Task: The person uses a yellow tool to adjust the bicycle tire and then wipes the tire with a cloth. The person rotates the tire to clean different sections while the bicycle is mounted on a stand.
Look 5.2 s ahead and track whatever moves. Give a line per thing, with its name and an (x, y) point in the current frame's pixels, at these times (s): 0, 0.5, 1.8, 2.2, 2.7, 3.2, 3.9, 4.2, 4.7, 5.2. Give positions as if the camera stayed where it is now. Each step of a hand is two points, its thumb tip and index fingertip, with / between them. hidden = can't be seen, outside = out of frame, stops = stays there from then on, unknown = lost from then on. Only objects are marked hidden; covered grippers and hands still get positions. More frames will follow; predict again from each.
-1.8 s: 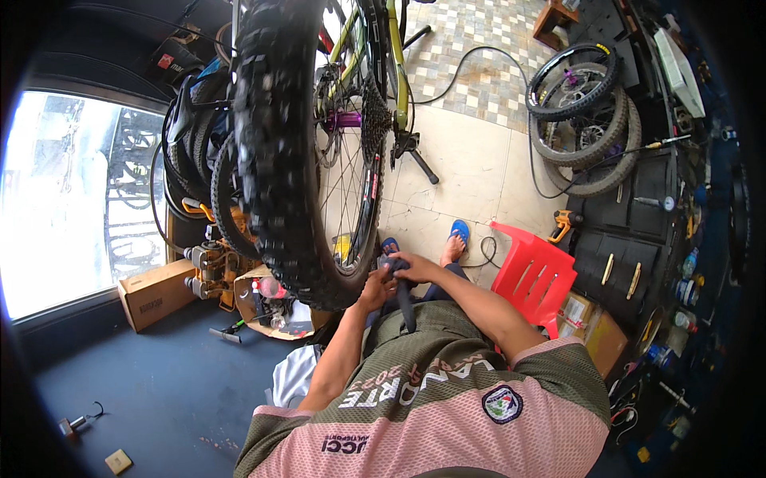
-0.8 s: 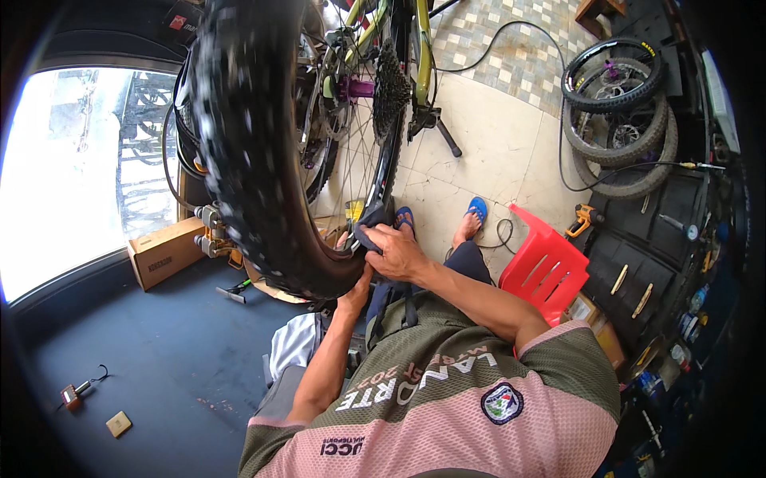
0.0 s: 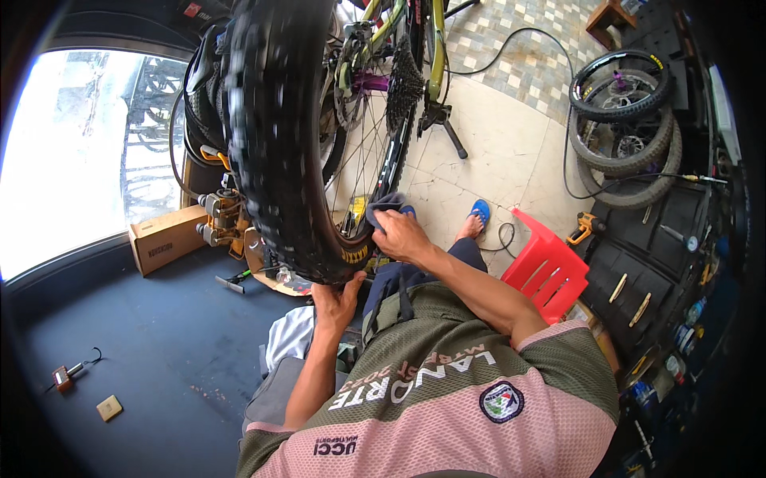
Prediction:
bicycle rear wheel with knobby black tire: (311, 131) (314, 130) (308, 140) (321, 126) (328, 132) (319, 125) (323, 127) (308, 130) (297, 120) (322, 118)
dark blue-gray cloth: (383, 212) (420, 183) (379, 217) (362, 246) (406, 206) (351, 240) (418, 186) (374, 210) (321, 192) (400, 198)
left hand: (361, 274)/(343, 258) (313, 261)/(296, 237) (310, 295)/(295, 241) (359, 264)/(346, 233) (256, 280)/(248, 211) (316, 257)/(293, 241) (234, 289)/(249, 221) (255, 263)/(266, 230) (337, 256)/(326, 240) (199, 232)/(227, 175)
right hand: (376, 232)/(379, 218) (423, 183)/(421, 172) (377, 203)/(383, 202) (351, 218)/(356, 228) (403, 182)/(407, 185) (352, 225)/(358, 223) (414, 168)/(420, 167) (367, 218)/(370, 208) (327, 146)/(317, 142) (399, 190)/(404, 179)

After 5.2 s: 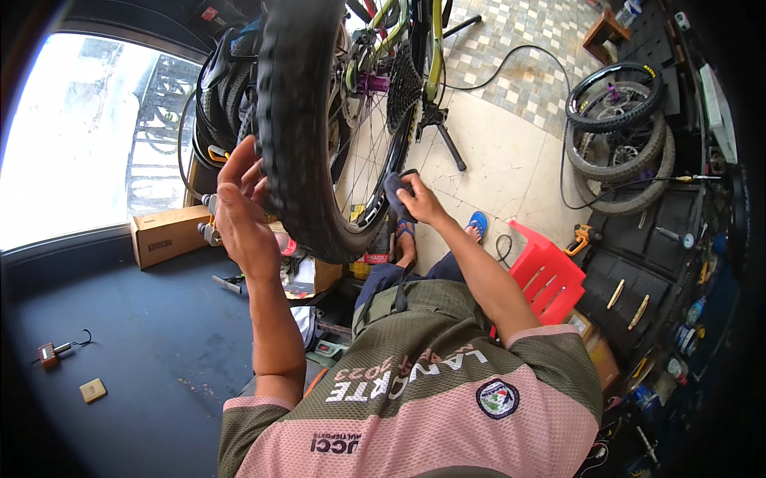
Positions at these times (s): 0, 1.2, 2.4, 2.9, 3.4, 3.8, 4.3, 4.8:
bicycle rear wheel with knobby black tire: (329, 119) (324, 125) (312, 123) (324, 123) (319, 115) (329, 96) (349, 91) (309, 111)
dark blue-gray cloth: (399, 197) (420, 77) (343, 103) (409, 188) (349, 212) (344, 199) (505, 19) (334, 86)
left hand: (215, 186)/(244, 147) (317, 239)/(317, 231) (325, 240)/(323, 227) (220, 190)/(240, 161) (265, 202)/(267, 181) (322, 257)/(311, 227) (299, 207)/(298, 195) (248, 211)/(267, 181)
right hand: (398, 190)/(403, 180) (467, 47)/(441, 38) (359, 43)/(329, 60) (408, 170)/(407, 171) (352, 214)/(355, 209) (333, 162)/(322, 166) outside (315, 128)/(324, 117)

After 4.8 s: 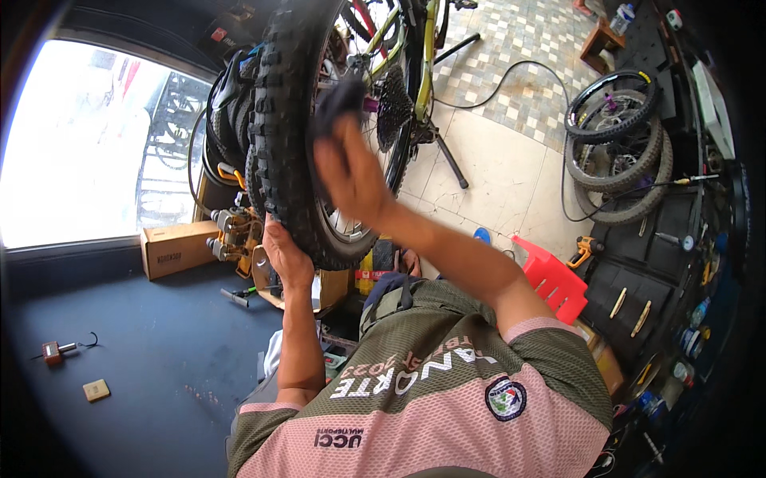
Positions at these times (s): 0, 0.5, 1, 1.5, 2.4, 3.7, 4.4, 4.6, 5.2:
bicycle rear wheel with knobby black tire: (317, 131) (332, 128) (339, 109) (331, 92) (343, 99) (427, 35) hidden hidden hidden
dark blue-gray cloth: (337, 110) (396, 250) (361, 13) (327, 95) outside (614, 164) (661, 187) (702, 235) (724, 274)
left hand: (259, 221)/(277, 196) (257, 196)/(266, 188) (288, 257)/(305, 224) (326, 194)/(271, 170) (335, 237)/(274, 228) (602, 136)/(598, 137) (687, 170)/(686, 168) (705, 198)/(707, 194) (699, 242)/(704, 242)
right hand: (321, 148)/(329, 138) (389, 233)/(397, 228) outside (318, 73)/(344, 64) outside (618, 180)/(617, 179) (653, 212)/(652, 206) (719, 257)/(718, 248) (701, 290)/(699, 295)

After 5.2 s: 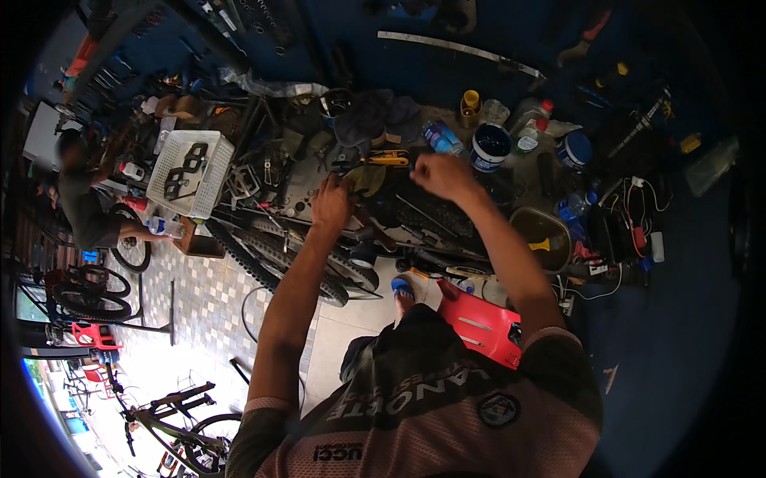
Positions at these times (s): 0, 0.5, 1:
dark olive rag: (365, 179) (341, 167) (317, 178)
left hand: (351, 197)/(348, 182) (308, 137)/(308, 142) (327, 150)/(325, 151)
right hand: (412, 178)/(420, 171) (421, 192)/(427, 184) (345, 172)/(342, 144)

